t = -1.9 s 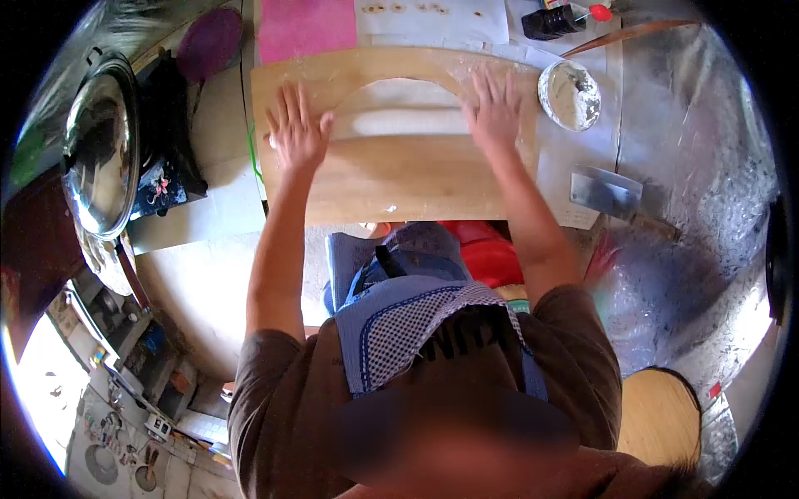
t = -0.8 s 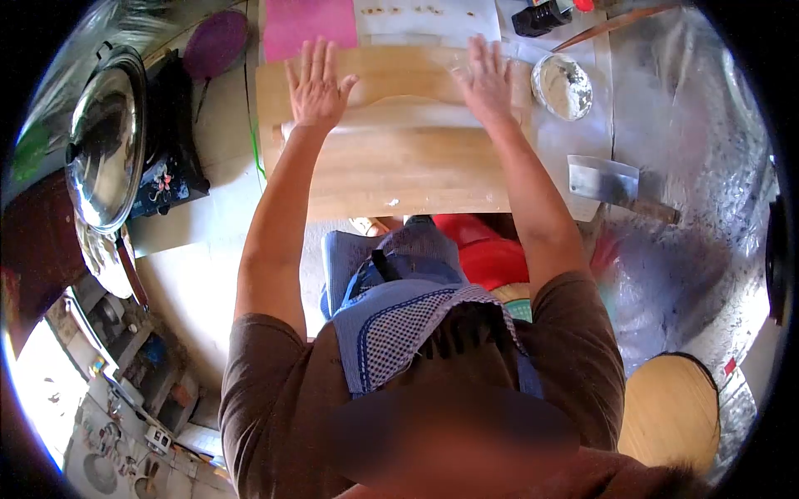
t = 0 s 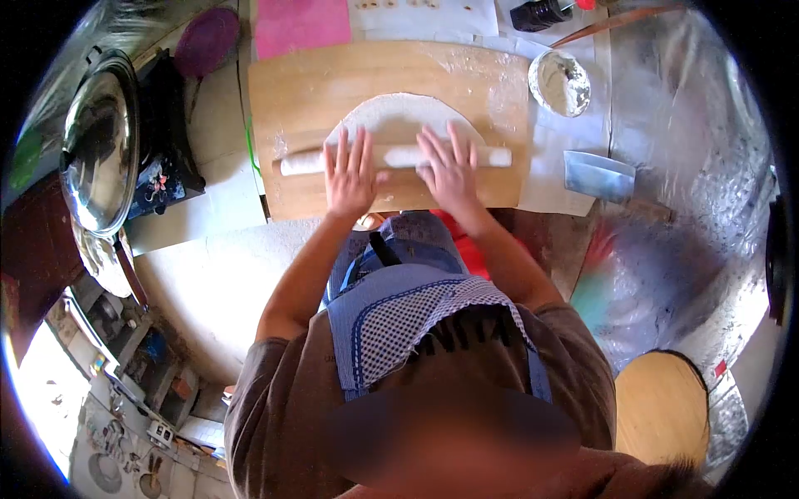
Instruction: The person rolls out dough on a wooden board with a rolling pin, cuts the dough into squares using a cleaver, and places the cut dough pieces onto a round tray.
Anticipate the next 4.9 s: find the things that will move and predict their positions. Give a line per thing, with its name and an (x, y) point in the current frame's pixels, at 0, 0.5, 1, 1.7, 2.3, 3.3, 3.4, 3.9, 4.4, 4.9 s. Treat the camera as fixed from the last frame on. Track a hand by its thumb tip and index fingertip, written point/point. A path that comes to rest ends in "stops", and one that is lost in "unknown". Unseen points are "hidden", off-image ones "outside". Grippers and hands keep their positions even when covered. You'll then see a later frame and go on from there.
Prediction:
long wooden rolling pin: (397, 157) (392, 91) (395, 139) (396, 112) (397, 107) (397, 149) (398, 111) (400, 125) (398, 133) (387, 86)
sheet of white dough: (402, 132) (395, 91) (397, 139) (397, 112) (398, 107) (398, 148) (398, 111) (402, 124) (398, 130) (390, 86)
left hand: (392, 173)/(369, 134) (334, 103)/(322, 76) (337, 119)/(318, 88) (393, 106)/(371, 66) (327, 84)/(294, 60) (349, 145)/(331, 112) (337, 78)/(313, 47) (385, 140)/(365, 104) (336, 155)/(335, 127) (325, 67)/(304, 35)
right hand: (419, 168)/(420, 137) (450, 101)/(456, 70) (452, 106)/(464, 75) (414, 95)/(426, 62) (455, 73)/(468, 44) (445, 130)/(454, 95) (448, 66)/(465, 34) (426, 127)/(433, 89) (458, 142)/(456, 115) (452, 53)/(468, 28)

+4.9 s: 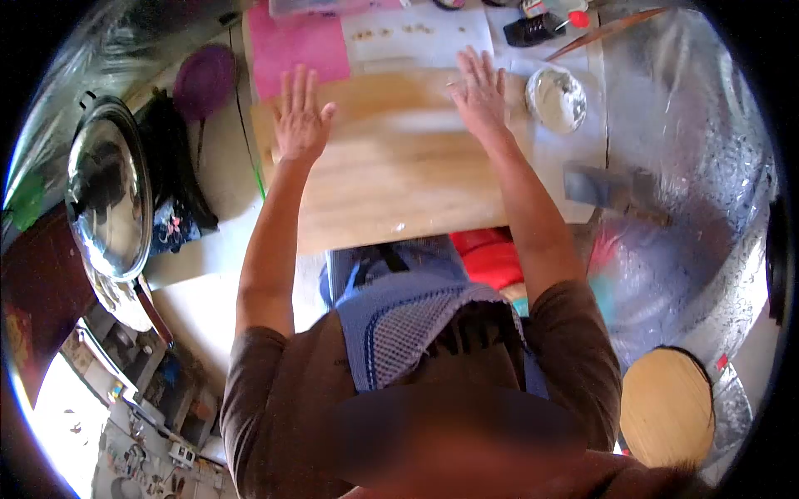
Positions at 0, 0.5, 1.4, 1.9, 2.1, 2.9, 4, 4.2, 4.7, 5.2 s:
long wooden rolling pin: (395, 124) (389, 151) (402, 184) (401, 166) (404, 206) (398, 169) (392, 139) (422, 157) (409, 210) (405, 233)
sheet of white dough: (397, 124) (387, 151) (402, 160) (407, 149) (406, 170) (400, 167) (396, 143) (423, 163) (405, 217) (400, 240)
left hand: (331, 107)/(308, 76) (381, 155)/(361, 118) (341, 188)/(315, 159) (318, 160)/(300, 132) (328, 230)/(319, 211) (411, 197)/(394, 161) (352, 183)/(335, 156) (407, 235)/(385, 218) (393, 239)/(401, 227) (401, 247)/(403, 238)
right hand: (454, 84)/(468, 57) (395, 140)/(405, 104) (464, 167)/(475, 139) (471, 139)/(479, 111) (474, 206)/(477, 184) (414, 190)/(414, 159) (462, 153)/(471, 146) (422, 180)/(433, 170) (413, 232)/(409, 203) (419, 251)/(409, 225)

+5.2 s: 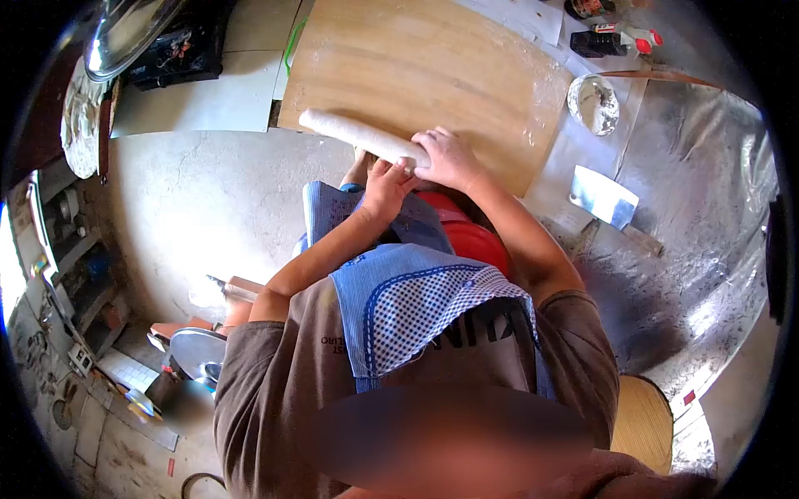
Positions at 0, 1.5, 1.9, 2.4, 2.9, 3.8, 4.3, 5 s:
long wooden rolling pin: (406, 153) (458, 45) (470, 31) (465, 34) stops
sheet of white dough: (402, 152) (431, 95) (440, 86) (439, 85) (440, 87) (445, 99) (439, 102) (437, 102)
right hand: (418, 169)/(418, 140) (452, 61)/(461, 33) (484, 42)/(496, 22) (501, 57)/(513, 45) (495, 52)/(503, 34) (590, 99)/(591, 91) (528, 90)/(523, 77) (465, 22)/(452, 7)

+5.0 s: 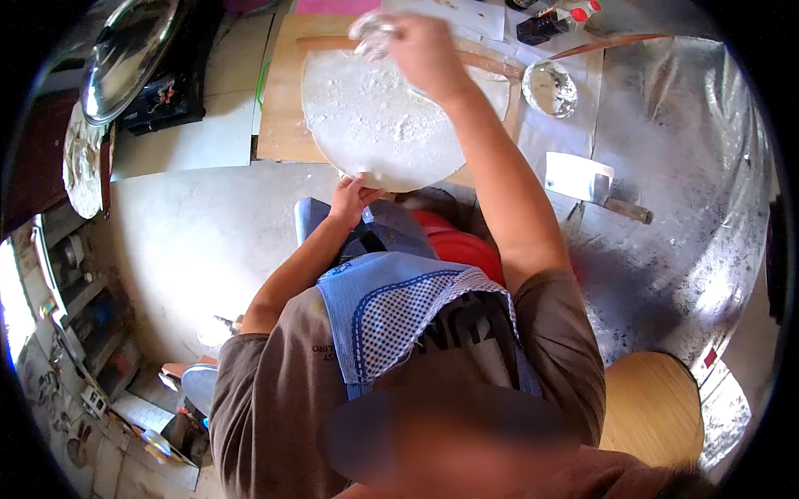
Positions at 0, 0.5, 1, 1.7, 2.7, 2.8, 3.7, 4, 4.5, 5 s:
long wooden rolling pin: (412, 47) (412, 47) (412, 47) (412, 56) (390, 131) (387, 136) (382, 147) (394, 110) (395, 93) (398, 88)
sheet of white dough: (397, 115) (399, 113) (406, 105) (394, 114) (409, 86) (408, 87) (404, 89) (411, 73) (409, 69) (415, 65)
left hand: (360, 173)/(370, 174) (359, 173)/(370, 176) (359, 174)/(369, 176) (371, 171)/(379, 175) (379, 139)/(385, 119) (375, 143)/(383, 122) (367, 151)/(373, 128) (389, 99)/(393, 67) (380, 80)/(378, 47) (361, 81)/(366, 56)
right hand: (383, 32)/(370, 22) (465, 111)/(477, 92) (369, 141)/(374, 104) (429, 63)/(428, 48) (407, 146)/(410, 123) (404, 150)/(408, 128) (399, 157)/(404, 141) (389, 101)/(405, 73) (410, 90)/(425, 62) (429, 94)/(442, 69)

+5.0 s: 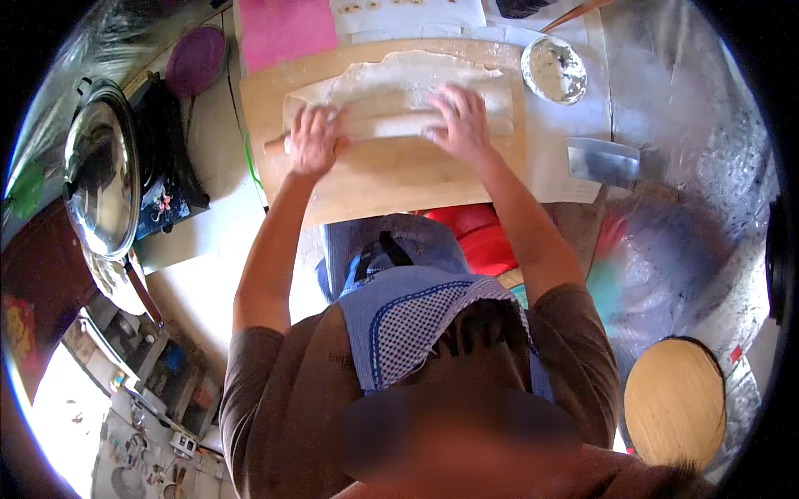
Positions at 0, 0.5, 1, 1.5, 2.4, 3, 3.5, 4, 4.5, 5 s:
long wooden rolling pin: (391, 126) (393, 187) (388, 186) (378, 186) (381, 181) (392, 182) (389, 194) (389, 200) (398, 196) (400, 181)
sheet of white dough: (399, 99) (401, 154) (391, 154) (382, 156) (381, 130) (401, 134) (390, 140) (389, 144) (395, 144) (401, 136)
left hand: (349, 135)/(344, 106) (360, 203)/(354, 177) (373, 202)/(379, 177) (374, 201)/(378, 178) (374, 192)/(378, 171) (372, 193)/(380, 175) (372, 210)/(377, 188) (375, 218)/(381, 199) (371, 206)/(378, 188) (366, 182)/(372, 172)
right hand: (426, 126)/(430, 95) (433, 193)/(430, 171) (390, 122)/(385, 114) (383, 132)/(380, 127) (430, 87)/(434, 68) (539, 66)/(543, 59) (528, 73)/(523, 65) (327, 158)/(314, 158) (493, 133)/(482, 130) (443, 148)/(442, 126)

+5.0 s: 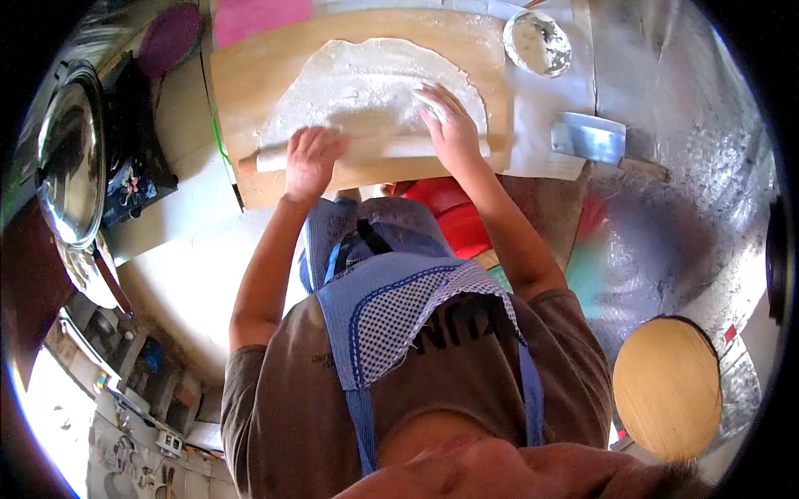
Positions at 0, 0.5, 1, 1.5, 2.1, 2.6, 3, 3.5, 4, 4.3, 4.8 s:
long wooden rolling pin: (372, 148) (366, 85) (366, 65) (381, 51) (362, 104) (370, 67) (409, 48) (361, 139) (372, 144) (363, 98) (360, 90)
sheet of white dough: (375, 102) (369, 69) (368, 57) (384, 51) (365, 103) (372, 67) (413, 47) (363, 139) (373, 140) (365, 98) (362, 90)
left hand: (337, 151)/(343, 141) (340, 92)/(334, 59) (318, 51)/(302, 18) (317, 73)/(324, 36) (332, 107)/(322, 64) (362, 81)/(354, 53) (405, 96)/(370, 57) (350, 155)/(348, 125) (352, 169)/(340, 132) (322, 83)/(310, 49) (303, 64)/(287, 34)
right hand: (418, 113)/(418, 91) (404, 79)/(409, 50) (423, 38)/(438, 11) (406, 44)/(425, 17) (379, 91)/(392, 54) (404, 78)/(396, 51) (403, 56)/(399, 47) (386, 144)/(374, 119) (392, 159)/(395, 124) (383, 61)/(396, 30) (392, 40)/(406, 8)

